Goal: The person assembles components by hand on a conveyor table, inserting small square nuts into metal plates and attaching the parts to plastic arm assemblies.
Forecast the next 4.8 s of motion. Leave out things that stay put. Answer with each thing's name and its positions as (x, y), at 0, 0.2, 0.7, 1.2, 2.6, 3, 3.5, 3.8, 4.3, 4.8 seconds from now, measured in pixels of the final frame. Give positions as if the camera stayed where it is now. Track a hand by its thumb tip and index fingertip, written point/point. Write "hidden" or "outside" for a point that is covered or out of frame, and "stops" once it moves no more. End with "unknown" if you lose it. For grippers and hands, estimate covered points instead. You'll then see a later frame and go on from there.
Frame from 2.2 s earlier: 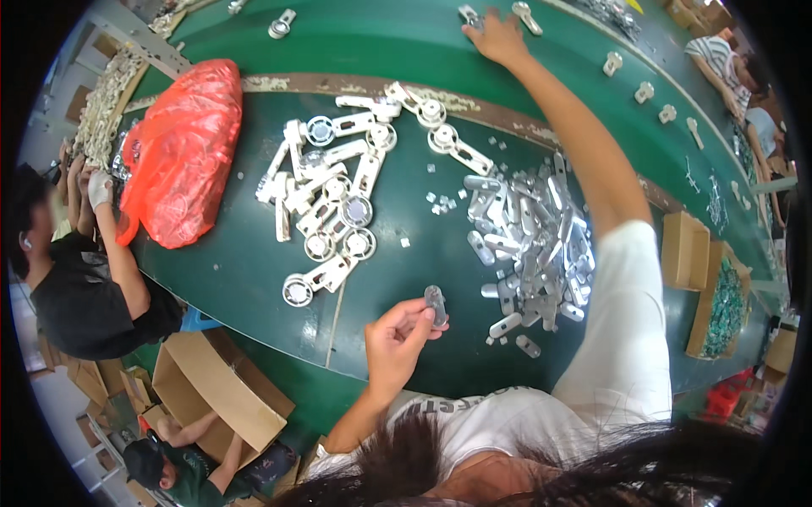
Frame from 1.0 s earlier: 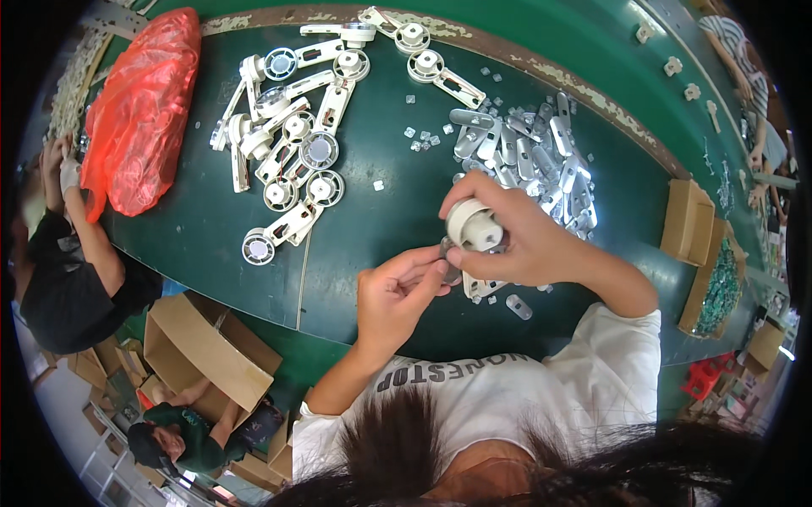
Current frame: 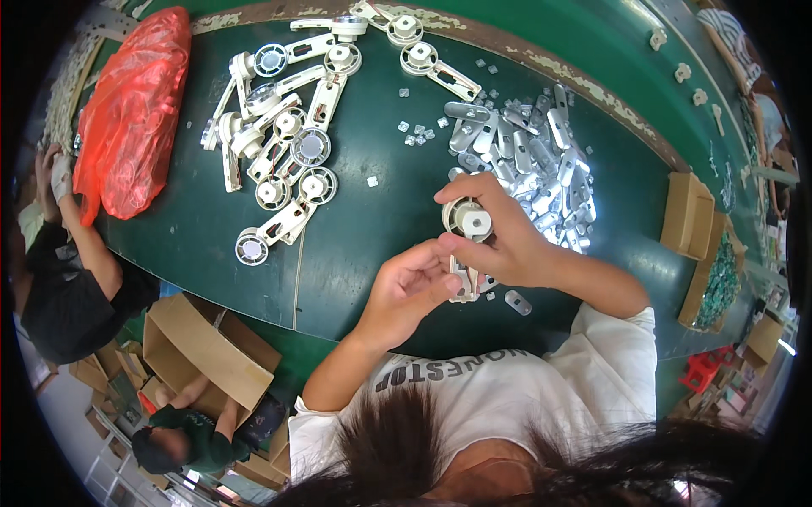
white plastic arm assembly: (467, 241) (478, 237) (484, 239) hidden outside stops
white plastic arm assembly: (438, 71) (438, 71) (438, 71) (438, 71) (438, 71) (438, 71) (438, 71) (438, 71) (450, 76) (538, 193)
oval metal plate: hidden hidden hidden hidden (439, 223) (453, 215) (471, 221) (462, 227) (448, 220) (463, 226)
left hand: (456, 275)/(466, 252) (460, 276)/(467, 246) (468, 280)/(469, 236) (384, 244)/(386, 228) (446, 229)/(446, 207) (459, 229)/(452, 171) (460, 225)/(469, 201) (452, 226)/(455, 212) (441, 211)/(444, 199) (453, 214)/(459, 200)
right hand: (445, 248)/(439, 201) (450, 241)/(450, 195) (457, 240)/(456, 199) outside (469, 241)/(464, 226) (480, 231)/(480, 216) (481, 228)/(476, 222) (480, 225)/(474, 200) (433, 82)/(429, 50) (490, 200)/(485, 156)

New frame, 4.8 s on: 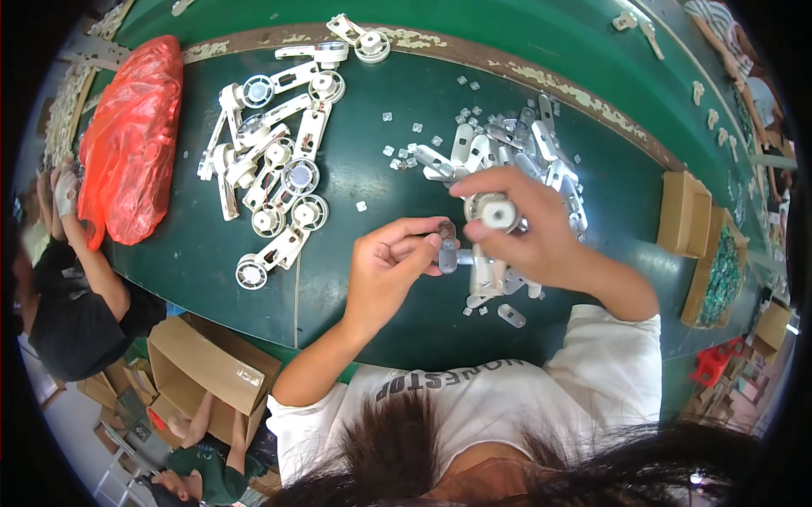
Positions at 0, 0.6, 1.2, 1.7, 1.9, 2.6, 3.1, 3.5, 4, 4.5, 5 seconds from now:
white plastic arm assembly: (488, 241) (456, 227) (455, 226) (451, 228) (450, 235) (461, 212) (473, 228) outside (663, 22) stops
left hand: (436, 237)/(443, 221) (435, 243)/(448, 229) (447, 255)/(449, 226) (445, 254)/(424, 209) (442, 258)/(420, 209) (452, 272)/(437, 256) (473, 298)/(458, 276) (423, 233)/(411, 213) (397, 224)/(391, 214) (410, 202)/(419, 170) (417, 202)/(432, 187)
right hand: (463, 230)/(458, 189) (439, 219)/(434, 188) (435, 225)/(430, 187) (433, 226)/(430, 186) (432, 228)/(428, 182) (452, 221)/(449, 195) (466, 238)/(458, 206) outside (441, 188)/(432, 176) (469, 242)/(464, 234) (504, 217)/(497, 203)

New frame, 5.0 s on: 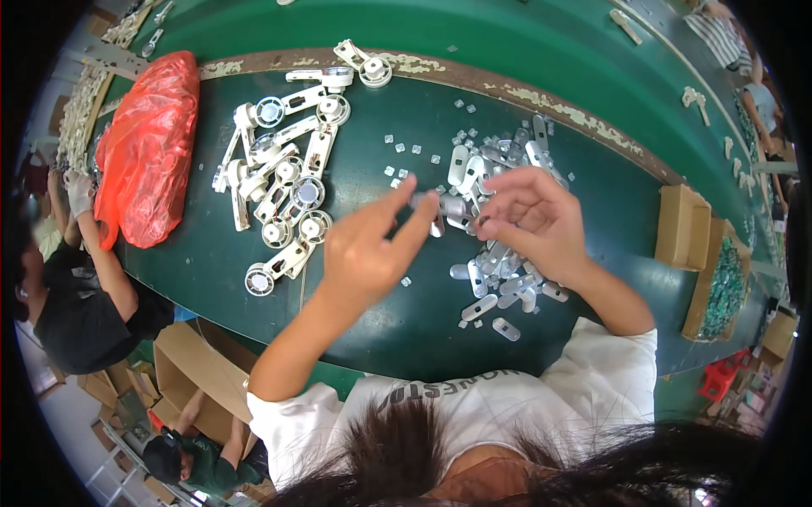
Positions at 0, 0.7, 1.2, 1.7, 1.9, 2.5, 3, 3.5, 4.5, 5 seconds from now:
white plastic arm assembly: (315, 172) (315, 172) (315, 172) (315, 172) (305, 188) (471, 235) (453, 257) (447, 260) (472, 276) (463, 262)
oval metal plate: (438, 204) (452, 236) (453, 263) (413, 278) (375, 311) (428, 268) hidden hidden hidden hidden
left hand: (411, 218)/(424, 205) (450, 257)/(448, 236) (449, 259)/(457, 249) (400, 272)/(413, 269) (366, 302)/(379, 298) (416, 264)/(426, 260) (436, 266)/(451, 266) (431, 268)/(446, 265) (461, 295)/(472, 283) (462, 309)/(467, 268)
right hand: (489, 231)/(482, 218) (472, 252)/(469, 238) (470, 256)/(466, 246) (355, 184)/(319, 172) (324, 179)/(291, 179) (465, 247)/(457, 188) (448, 262)/(440, 217) (444, 260)/(434, 217) (471, 268)/(472, 232) (454, 252)/(466, 216)

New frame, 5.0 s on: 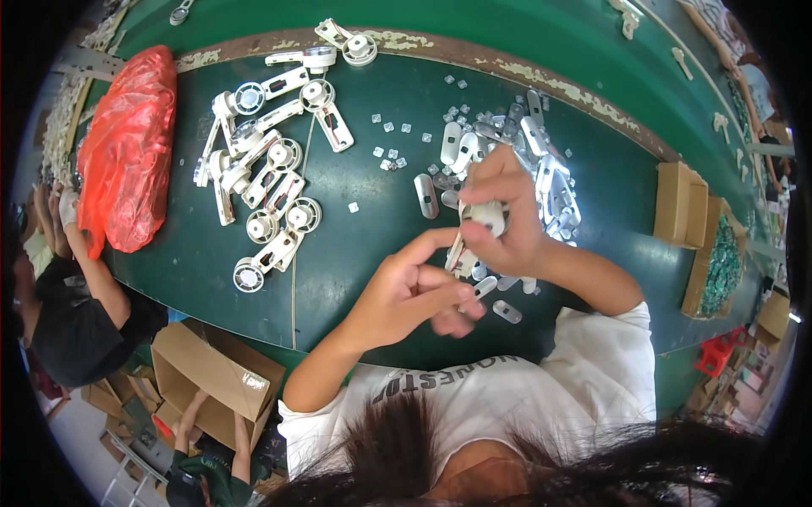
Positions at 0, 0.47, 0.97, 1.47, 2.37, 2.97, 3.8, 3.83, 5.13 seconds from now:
white plastic arm assembly: (472, 237) (468, 241) (492, 223) (538, 269) outside stops
oval metal plate: (426, 196) (426, 196) (426, 196) (426, 196) (426, 196) (406, 215) (421, 224) (420, 225) (424, 237)
left hand: (466, 290)/(468, 247) (468, 301)/(452, 270) (452, 275)/(450, 241) (433, 275)/(434, 249) (363, 207)/(349, 179) (377, 241)/(371, 224) (417, 240)/(417, 238) (420, 242)/(421, 238) (426, 244)/(428, 233)
right hand: (456, 230)/(468, 192) (451, 228)/(457, 195) (449, 233)/(430, 180) (444, 232)/(434, 214) (450, 205)/(429, 171) (432, 210)/(427, 201) (444, 243)/(432, 225) (442, 245)/(430, 229) (442, 242)/(429, 233)

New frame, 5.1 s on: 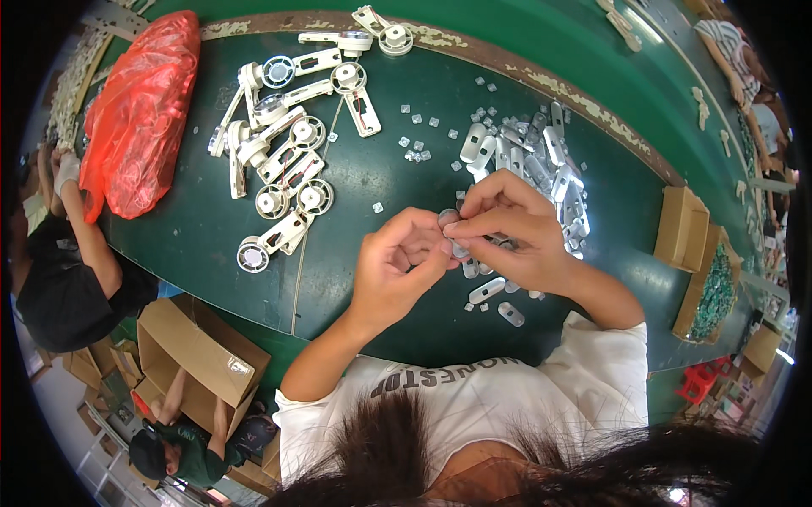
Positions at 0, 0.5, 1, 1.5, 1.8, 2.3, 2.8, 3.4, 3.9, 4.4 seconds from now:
white plastic arm assembly: (304, 213) (304, 213) (369, 163) (453, 253) (458, 251) (454, 254) (469, 267) (482, 290) (499, 13) (647, 29)
oval metal plate: (454, 234) (451, 260) (386, 286) hidden hidden hidden hidden hidden hidden hidden
left hand: (448, 245)/(451, 233) (446, 269)/(441, 271) (377, 280)/(389, 281) (433, 259)/(454, 254) (435, 260)/(457, 255) (433, 261)/(454, 254) (458, 280)/(472, 263) (468, 294)/(486, 287) (430, 263)/(429, 235) (364, 244)/(361, 226)
right hand: (466, 243)/(457, 231) (475, 167)/(467, 140) (407, 163)/(387, 125) (465, 250)/(426, 214) (469, 250)/(441, 223) (451, 255)/(436, 226) (452, 232)/(441, 224) (490, 253)/(469, 237) outside (451, 159)/(449, 141)

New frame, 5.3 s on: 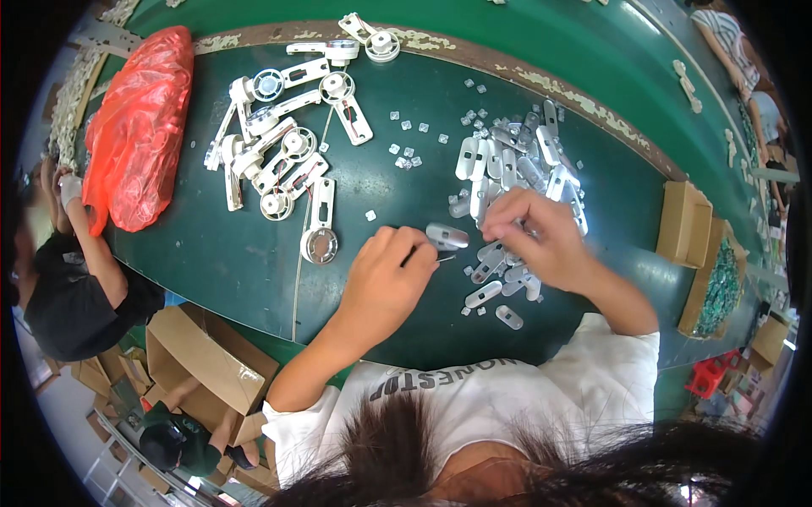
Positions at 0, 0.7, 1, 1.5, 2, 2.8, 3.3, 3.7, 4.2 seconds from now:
oval metal plate: (441, 259) (459, 252) (458, 255) (451, 257) (446, 257) (448, 236) (437, 234) (425, 226) (425, 228)
white plastic arm assembly: outside outside outside outside (572, 17) hidden hidden hidden (501, 242)
left hand: (427, 265)/(428, 259) (448, 256)/(454, 247) (449, 257)/(454, 250) (443, 256)/(442, 254) (439, 246)/(442, 248) (437, 237)/(445, 242) (420, 223)/(432, 232) (404, 214)/(420, 227) (409, 218)/(415, 228)
right hand: (494, 234)/(498, 230) (467, 266)/(471, 247) (464, 268)/(472, 247) (463, 280)/(479, 255) (566, 20)/(574, 3) (460, 277)/(459, 266) (465, 274)/(458, 263) (460, 250)/(461, 247) (470, 237)/(474, 225)

